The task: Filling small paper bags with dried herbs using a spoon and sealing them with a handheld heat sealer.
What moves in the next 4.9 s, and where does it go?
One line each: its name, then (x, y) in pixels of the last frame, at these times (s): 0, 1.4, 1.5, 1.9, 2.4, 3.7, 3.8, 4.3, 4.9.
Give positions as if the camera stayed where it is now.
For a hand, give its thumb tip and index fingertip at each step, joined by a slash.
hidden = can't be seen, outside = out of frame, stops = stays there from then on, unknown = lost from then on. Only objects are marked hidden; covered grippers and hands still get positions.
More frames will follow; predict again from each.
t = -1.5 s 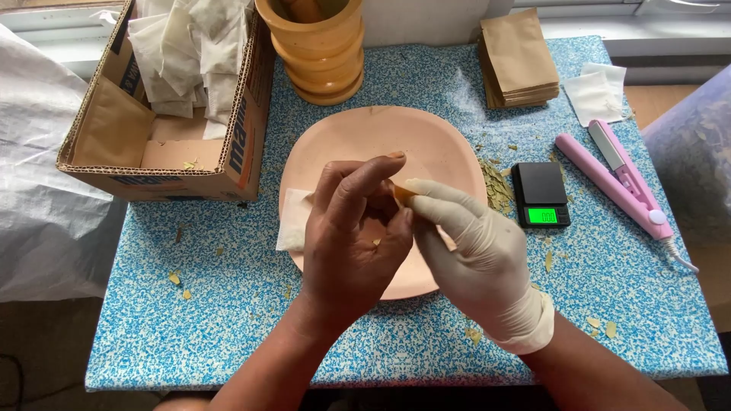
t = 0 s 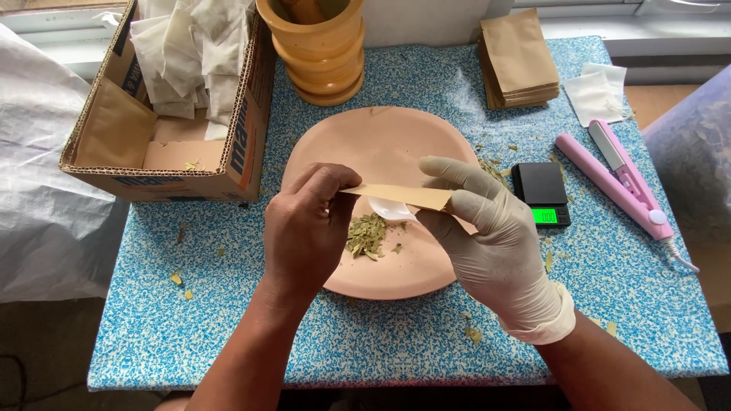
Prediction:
brown paper pouch: (397, 196) (392, 207) (391, 207) (396, 207) (391, 245) (387, 238) (388, 241) (392, 249) (394, 255)
left hand: (352, 186)/(356, 183) (343, 192)/(351, 187) (340, 192)/(350, 187) (347, 225)/(368, 177) (380, 276)/(397, 195) (372, 271)/(397, 195) (374, 274)/(399, 200) (373, 283)/(406, 210) (372, 287)/(409, 212)
right hand: (420, 210)/(424, 210) (406, 225)/(407, 178) (405, 229)/(410, 168) (424, 216)/(432, 152) (440, 221)/(403, 174) (417, 241)/(423, 253) (424, 245)/(426, 260) (419, 257)/(411, 266) (405, 267)/(380, 253)

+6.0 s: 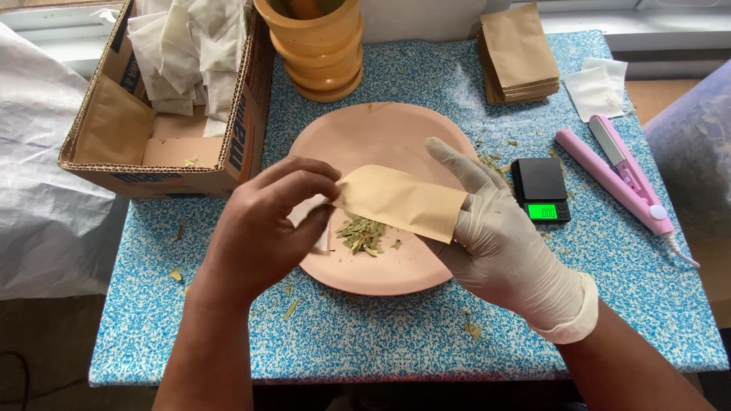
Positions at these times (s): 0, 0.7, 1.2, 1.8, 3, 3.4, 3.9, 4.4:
brown paper pouch: (400, 202) (383, 214) (382, 254) (378, 265) (228, 202) (216, 210) (228, 211) (323, 210)
white herb-filled tea bag: (311, 219) (311, 219) (311, 219) (311, 219) (311, 219) (261, 233) (253, 231) (376, 191)
left hand: (329, 206)/(335, 198) (349, 254)/(360, 174) (356, 277)/(386, 218) (378, 289)/(393, 241) (250, 233)/(243, 165) (231, 244)/(229, 170) (238, 247)/(237, 171) (322, 243)/(317, 173)
right hand: (418, 235)/(401, 207) (412, 240)/(397, 228) (424, 281)/(413, 261) (404, 267)/(415, 278) (339, 218)/(316, 199) (305, 208)/(300, 192) (311, 203)/(312, 204) (434, 175)/(443, 148)

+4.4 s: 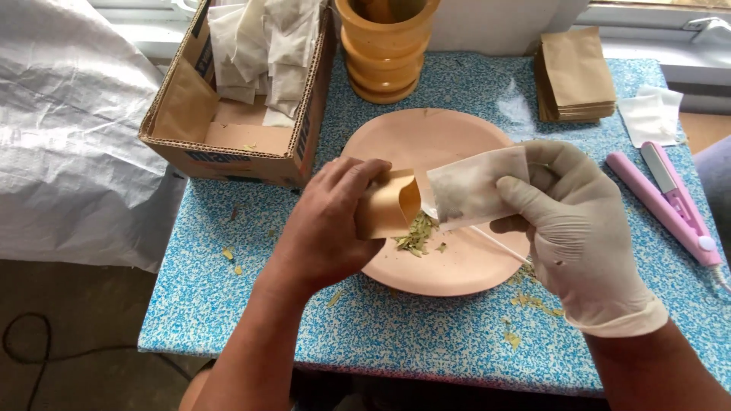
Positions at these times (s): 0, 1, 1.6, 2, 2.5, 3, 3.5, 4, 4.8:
brown paper pouch: (386, 204) (415, 213) (417, 215) (416, 215) (418, 215) (417, 215) (416, 214) (417, 217) (425, 225)
white herb-filled tea bag: (476, 188) (500, 201) (493, 202) (496, 199) (502, 195) (493, 200) (488, 205) (484, 209) (474, 222)
left hand: (380, 237)/(386, 169) (409, 250)/(413, 173) (413, 253)/(416, 174) (412, 253)/(415, 174) (415, 254)/(414, 175) (417, 254)/(417, 178) (416, 254)/(414, 173) (416, 254)/(416, 176) (409, 257)/(425, 180)
right hand: (503, 182)/(513, 156) (518, 199)/(525, 172) (509, 197)/(513, 174) (512, 194)/(517, 171) (519, 195)/(524, 169) (508, 200)/(515, 171) (501, 205)/(505, 176) (492, 209)/(495, 181) (479, 222)/(483, 202)

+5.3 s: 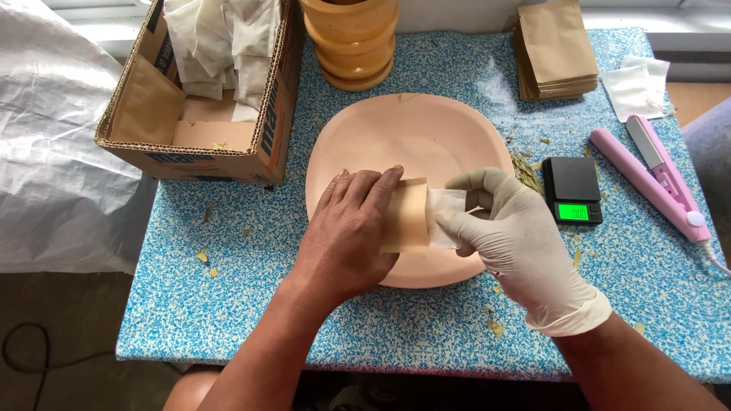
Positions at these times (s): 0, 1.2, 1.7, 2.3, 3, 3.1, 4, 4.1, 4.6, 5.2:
brown paper pouch: (401, 217) (408, 247) (410, 253) (410, 261) (406, 261) (405, 259) (408, 265) (407, 263) (404, 214) (421, 202)
white herb-filled tea bag: (439, 217) (437, 250) (436, 264) hidden hidden hidden hidden hidden hidden hidden
left hand: (386, 249)/(397, 170) (414, 284)/(431, 207) (415, 291)/(437, 215) (411, 300)/(446, 222) (408, 299)/(441, 223) (406, 298)/(440, 221) (405, 303)/(444, 222) (398, 302)/(441, 218) (420, 265)/(405, 153) (414, 211)/(381, 142)
right hand: (441, 216)/(445, 193) (452, 251)/(447, 237) (441, 261)/(438, 255) (459, 246)/(440, 266) (453, 252)/(432, 265) (450, 256)/(432, 259) (450, 261)/(432, 265) (445, 263)/(430, 269) (467, 220)/(466, 191) (460, 201)/(452, 193)

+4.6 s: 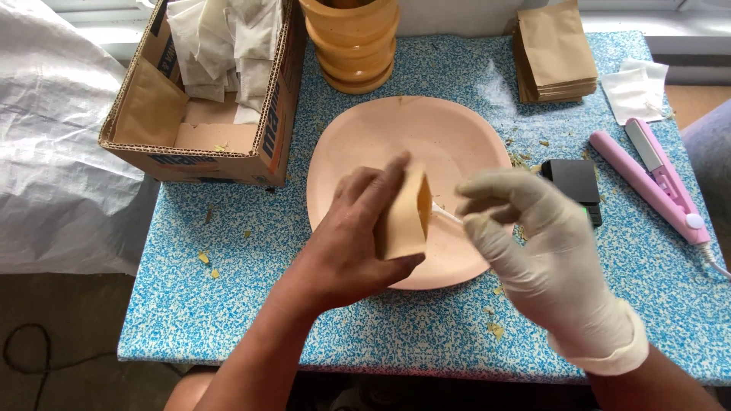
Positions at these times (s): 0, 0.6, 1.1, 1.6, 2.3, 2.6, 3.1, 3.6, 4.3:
brown paper pouch: (402, 215) (418, 202) (418, 217) (404, 217) (391, 211) (402, 212) (418, 215) (421, 230) (420, 230)
pink handheld heat sealer: (652, 184) (652, 184) (652, 184) (652, 184) (650, 170) (655, 169) (631, 153) (504, 199) (492, 196)
left hand: (418, 265)/(402, 153) (412, 212)/(378, 143) (407, 204)/(410, 189) (388, 194)/(397, 194) (382, 188)/(390, 184) (392, 188)/(400, 187) (406, 191)/(412, 200) (412, 202)/(409, 220) (412, 201)/(418, 205)
right hand: (464, 219)/(463, 191) (457, 201)/(449, 193) (448, 203)/(443, 206) (492, 170)/(478, 172) (615, 180)/(662, 154) (619, 180)/(661, 163) (574, 185)/(575, 127) (465, 225)/(456, 183) (459, 219)/(456, 179)

